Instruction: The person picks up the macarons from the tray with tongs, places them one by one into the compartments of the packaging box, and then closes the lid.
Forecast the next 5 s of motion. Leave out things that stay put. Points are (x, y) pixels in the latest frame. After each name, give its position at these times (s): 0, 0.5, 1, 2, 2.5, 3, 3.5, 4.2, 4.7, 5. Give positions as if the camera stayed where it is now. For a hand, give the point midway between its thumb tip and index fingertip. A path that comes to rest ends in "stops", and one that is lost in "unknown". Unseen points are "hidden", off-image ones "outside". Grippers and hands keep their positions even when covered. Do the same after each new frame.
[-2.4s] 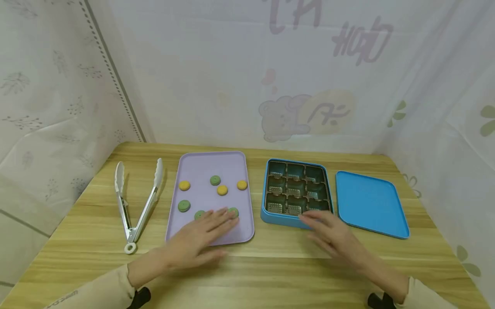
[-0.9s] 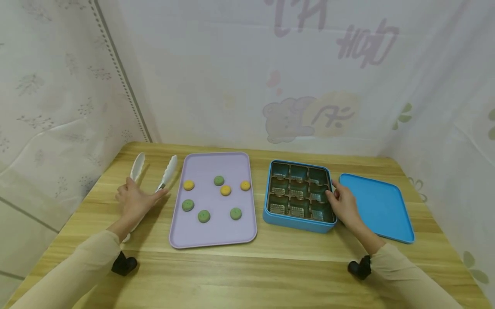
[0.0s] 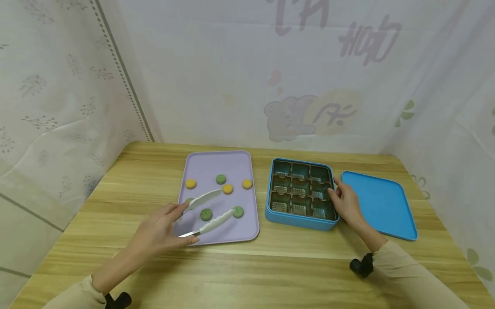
white-tipped metal tongs: (184, 223) (189, 228) (192, 227) (232, 207) (243, 202) (246, 198) (236, 203) (159, 236) stops
green macaron: (238, 211) (238, 211) (238, 211) (276, 195) (283, 198) hidden hidden (279, 207) stops
left hand: (185, 222) (199, 226) (201, 226) (239, 207) (250, 206) (253, 205) (244, 205) (171, 229) (168, 233) (169, 233)

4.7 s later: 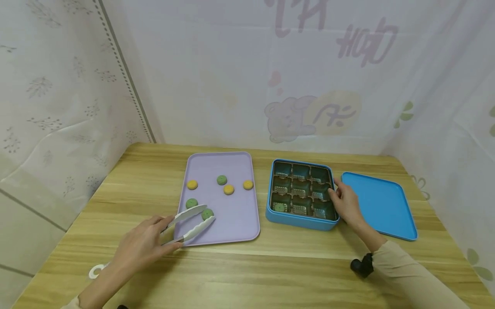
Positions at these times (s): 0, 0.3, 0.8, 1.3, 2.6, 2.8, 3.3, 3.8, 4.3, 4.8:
white-tipped metal tongs: (159, 238) (160, 238) (161, 237) (186, 223) (264, 206) (265, 205) (267, 204) (268, 205) (259, 207) (221, 216)
green macaron: (207, 214) (207, 214) (210, 213) (234, 202) (304, 201) (305, 202) (305, 202) (303, 205) (300, 207) (298, 209)
left hand: (170, 232) (171, 232) (174, 231) (196, 219) (273, 207) (275, 208) (277, 207) (277, 208) (268, 207) (227, 214)

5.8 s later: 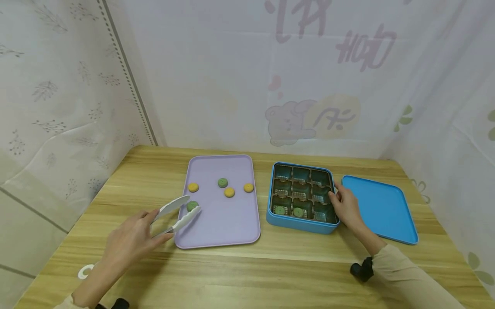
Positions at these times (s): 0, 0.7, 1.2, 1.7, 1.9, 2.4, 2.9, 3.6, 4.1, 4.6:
white-tipped metal tongs: (148, 232) (151, 229) (151, 229) (158, 222) (160, 223) (160, 226) (173, 213) (231, 190) (249, 186) (257, 190)
green macaron: (193, 206) (193, 206) (194, 206) (200, 200) (202, 200) (202, 204) (215, 192) (262, 181) (280, 178) (284, 184)
left hand: (159, 224) (161, 224) (163, 224) (169, 218) (171, 217) (171, 220) (185, 208) (241, 191) (257, 187) (264, 191)

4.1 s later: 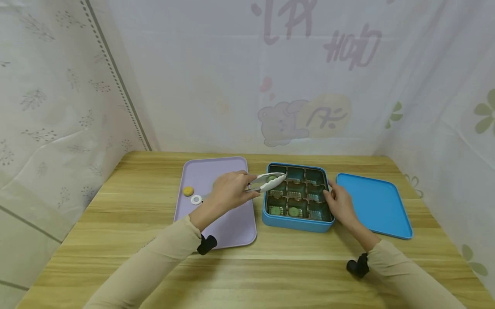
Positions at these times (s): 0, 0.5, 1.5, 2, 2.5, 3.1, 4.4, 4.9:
white-tipped metal tongs: (243, 187) (251, 191) (240, 189) (192, 190) (177, 197) (178, 196) (180, 197) (192, 193)
green macaron: (274, 179) (278, 184) (275, 193) stops
green macaron: (217, 185) (217, 185) (217, 185) (217, 185) (217, 185) (218, 184) (217, 183) (230, 178)
left hand: (251, 188) (259, 192) (247, 189) (198, 187) (182, 193) (184, 194) (185, 194) (198, 191)

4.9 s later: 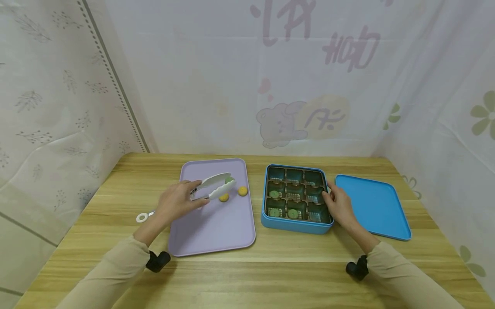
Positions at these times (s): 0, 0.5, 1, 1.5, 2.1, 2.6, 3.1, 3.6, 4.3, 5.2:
white-tipped metal tongs: (191, 195) (228, 192) (255, 193) (263, 195) (261, 197) (228, 199) (175, 213) (146, 219) (147, 216) (149, 211)
green macaron: (229, 179) (267, 181) (292, 187) (298, 191) (296, 195) stops
left hand: (197, 193) (234, 191) (261, 193) (271, 196) (268, 196) (233, 197) (182, 207) (154, 212) (155, 210) (158, 209)

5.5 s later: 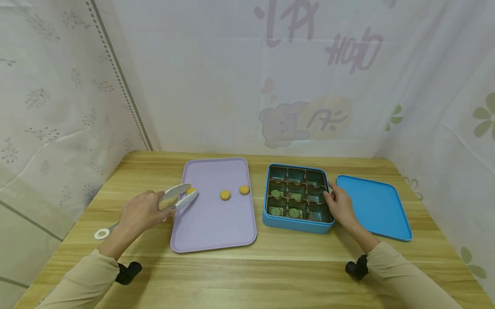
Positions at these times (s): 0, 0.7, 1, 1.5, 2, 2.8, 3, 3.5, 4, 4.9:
white-tipped metal tongs: (152, 208) (159, 207) (170, 200) (203, 188) (233, 182) (249, 181) (249, 180) (250, 181) (238, 181) (187, 209)
yellow macaron: (191, 191) (198, 187) (207, 180) (239, 171) (266, 169) (279, 173) (279, 173) (276, 179) stops
left hand: (162, 206) (168, 202) (177, 195) (209, 184) (238, 180) (253, 182) (254, 184) (254, 184) (243, 181) (193, 205)

